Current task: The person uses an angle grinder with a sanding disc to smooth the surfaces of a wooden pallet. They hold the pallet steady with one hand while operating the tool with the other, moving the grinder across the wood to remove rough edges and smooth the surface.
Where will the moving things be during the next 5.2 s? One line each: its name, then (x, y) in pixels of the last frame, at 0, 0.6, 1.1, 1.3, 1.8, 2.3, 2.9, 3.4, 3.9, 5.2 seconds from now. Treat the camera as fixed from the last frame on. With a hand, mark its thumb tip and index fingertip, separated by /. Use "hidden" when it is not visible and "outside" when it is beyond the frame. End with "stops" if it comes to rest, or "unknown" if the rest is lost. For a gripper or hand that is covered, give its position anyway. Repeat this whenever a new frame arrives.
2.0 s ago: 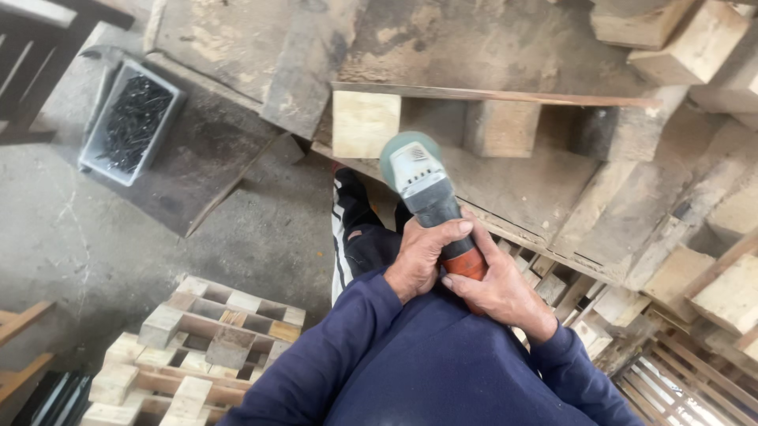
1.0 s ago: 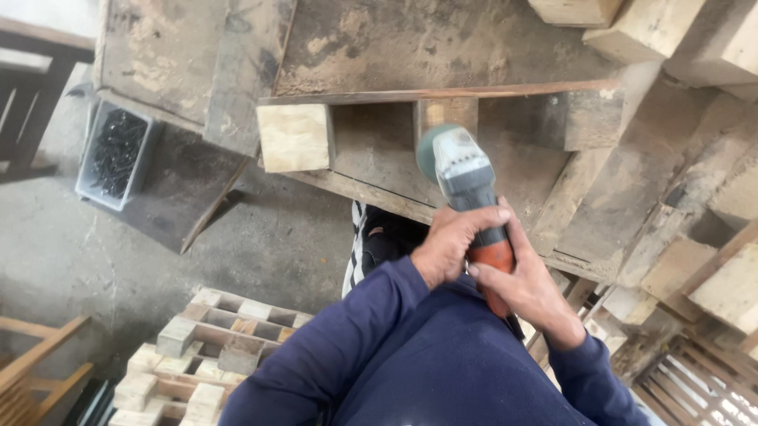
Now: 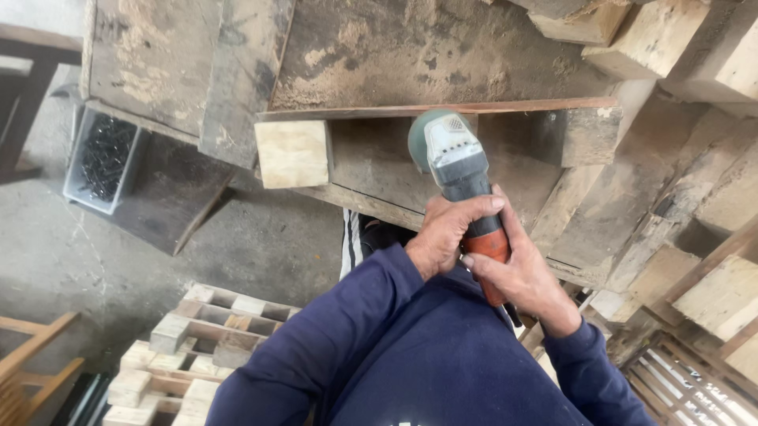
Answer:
angle grinder with orange handle and green sanding disc: (464, 185) (476, 208) (471, 219) (468, 205) (478, 222) (482, 199) (487, 179) (506, 189) (513, 192) (515, 174)
left hand: (494, 207)/(491, 198) (512, 226)/(507, 212) (503, 226)/(499, 212) (502, 224)/(498, 214) (509, 227)/(505, 215) (517, 217)/(512, 202) (515, 196)/(512, 187) (536, 208)/(533, 198) (541, 212)/(539, 200) (542, 192)/(541, 185)
right hand: (470, 262)/(502, 192) (498, 285)/(510, 204) (492, 288)/(498, 207) (495, 283)/(503, 201) (497, 291)/(505, 208) (499, 276)/(517, 194) (493, 256)/(519, 179) (505, 262)/(540, 190) (509, 264)/(545, 192) (511, 248)/(546, 177)

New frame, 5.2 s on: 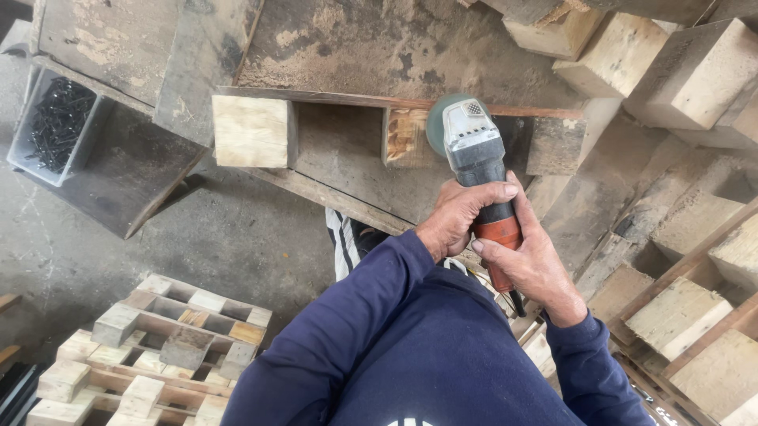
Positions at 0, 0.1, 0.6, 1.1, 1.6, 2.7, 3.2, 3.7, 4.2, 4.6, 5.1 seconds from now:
angle grinder with orange handle and green sanding disc: (481, 170) (482, 171) (494, 185) (469, 194) (478, 194) (469, 187) (484, 202) (471, 204) (490, 206) (450, 198) (495, 218)
left hand: (506, 189)/(507, 183) (509, 189)/(509, 185) (519, 209)/(517, 200) (495, 216)/(491, 205) (506, 218)/(503, 208) (494, 209)/(491, 199) (508, 228)/(504, 217) (496, 227)/(492, 216) (515, 228)/(513, 219) (476, 224)/(474, 212) (512, 246)/(512, 237)
right hand: (473, 243)/(512, 175) (475, 243)/(515, 176) (480, 257)/(525, 192) (465, 265)/(500, 198) (474, 266)/(511, 202) (463, 257)/(501, 191) (472, 274)/(514, 209) (463, 273)/(502, 212) (477, 271)/(519, 214) (446, 274)/(482, 209) (459, 278)/(519, 235)

